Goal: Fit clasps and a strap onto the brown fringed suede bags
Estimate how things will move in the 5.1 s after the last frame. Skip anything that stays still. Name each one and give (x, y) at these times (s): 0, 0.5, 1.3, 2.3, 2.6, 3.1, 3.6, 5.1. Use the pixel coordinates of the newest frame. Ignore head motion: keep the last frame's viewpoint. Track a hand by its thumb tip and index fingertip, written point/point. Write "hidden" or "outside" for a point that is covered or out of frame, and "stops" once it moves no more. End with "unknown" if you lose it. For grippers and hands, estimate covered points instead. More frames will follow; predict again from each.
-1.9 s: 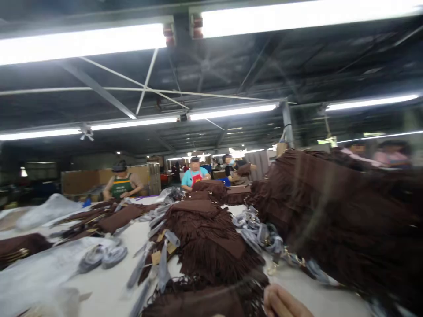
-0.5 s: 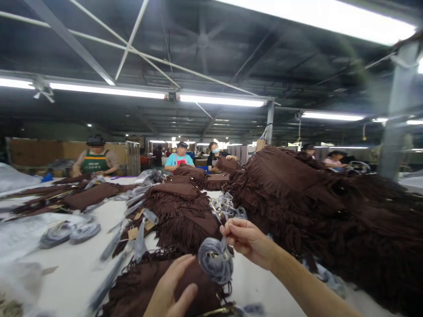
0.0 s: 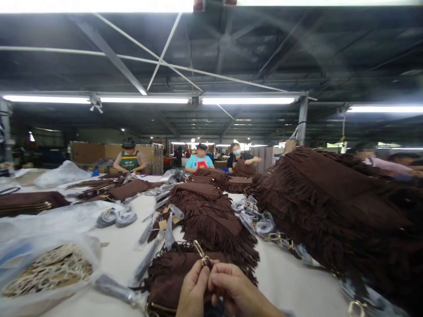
brown fringed suede bag: (182, 282) (182, 282) (182, 282) (204, 281) (199, 276) (199, 274) stops
coiled plastic-wrapped strap with gold clasps: (213, 301) (221, 295) outside (192, 298) stops
left hand: (210, 265)/(218, 263) (219, 271)/(223, 265) (249, 259)/(252, 278) (196, 257)/(193, 265) (192, 263)/(192, 266) (170, 275)/(172, 274) (168, 275)/(171, 273) (169, 278)/(178, 277)
right hand: (212, 283)/(212, 291) (227, 269)/(230, 279) (261, 267)/(252, 261) (214, 298)/(208, 302) (196, 294)/(189, 298) (187, 291)/(179, 296) (183, 292)/(179, 283) (184, 281)/(182, 286)

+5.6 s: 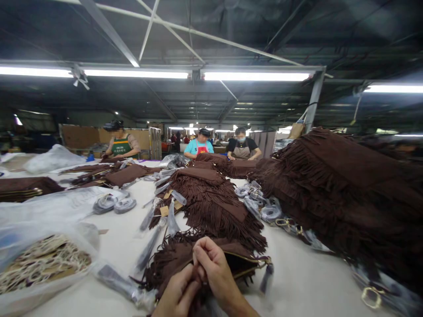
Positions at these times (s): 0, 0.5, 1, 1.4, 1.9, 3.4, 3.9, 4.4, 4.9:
brown fringed suede bag: (205, 264) (205, 262) (206, 267) (205, 266) (207, 266) (206, 269) (205, 267) (208, 267) (212, 273)
left hand: (200, 279)/(200, 290) (192, 272)/(191, 285) (170, 279)/(173, 289) (180, 266)/(177, 282) (186, 273)/(181, 276) (187, 272)/(179, 276) (187, 273)/(180, 282) (174, 280)/(181, 261) (176, 268)/(184, 267)
right hand: (198, 244)/(196, 255) (193, 253)/(193, 256) (197, 255)/(195, 259) (193, 261)/(196, 265) (188, 266)/(193, 265) (185, 267)/(192, 268) (187, 272)/(191, 280) unknown

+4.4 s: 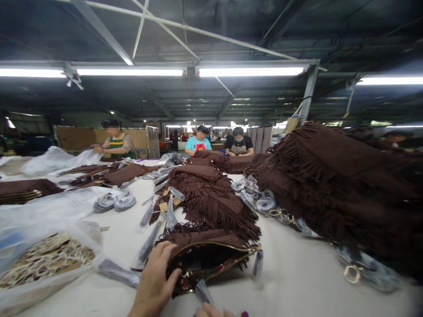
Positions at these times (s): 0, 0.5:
left hand: (173, 268)/(179, 251) (175, 257)/(182, 256)

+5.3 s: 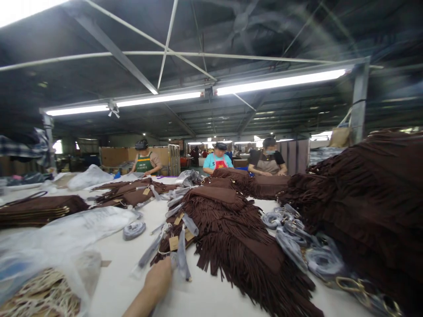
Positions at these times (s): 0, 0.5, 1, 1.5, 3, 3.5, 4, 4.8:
brown fringed suede bag: (169, 251) (175, 280) outside outside (227, 292) stops

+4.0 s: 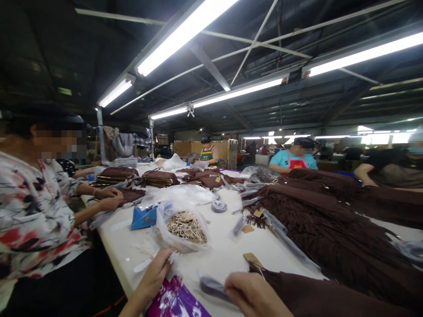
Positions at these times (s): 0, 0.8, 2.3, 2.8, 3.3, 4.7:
brown fringed suede bag: (314, 298) (314, 298) (314, 298) (332, 311) outside (335, 309)
right hand: (220, 282)/(216, 290) (193, 259)/(189, 263) unknown

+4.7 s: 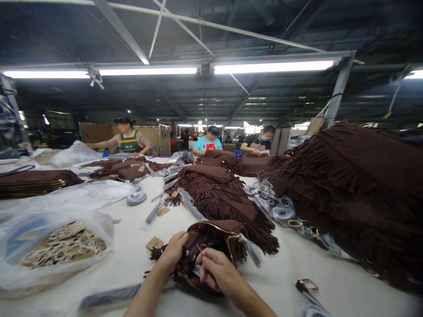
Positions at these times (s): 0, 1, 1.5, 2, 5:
brown fringed suede bag: (206, 254) (207, 258) (207, 258) (210, 261) (238, 253)
coiled plastic-wrapped strap with gold clasps: (315, 308) (315, 308) (315, 308) (315, 308) (198, 252)
left hand: (193, 234)/(191, 242) (192, 234)/(190, 242) (193, 237)/(191, 245) (196, 239)/(195, 249) (205, 195)/(204, 211)

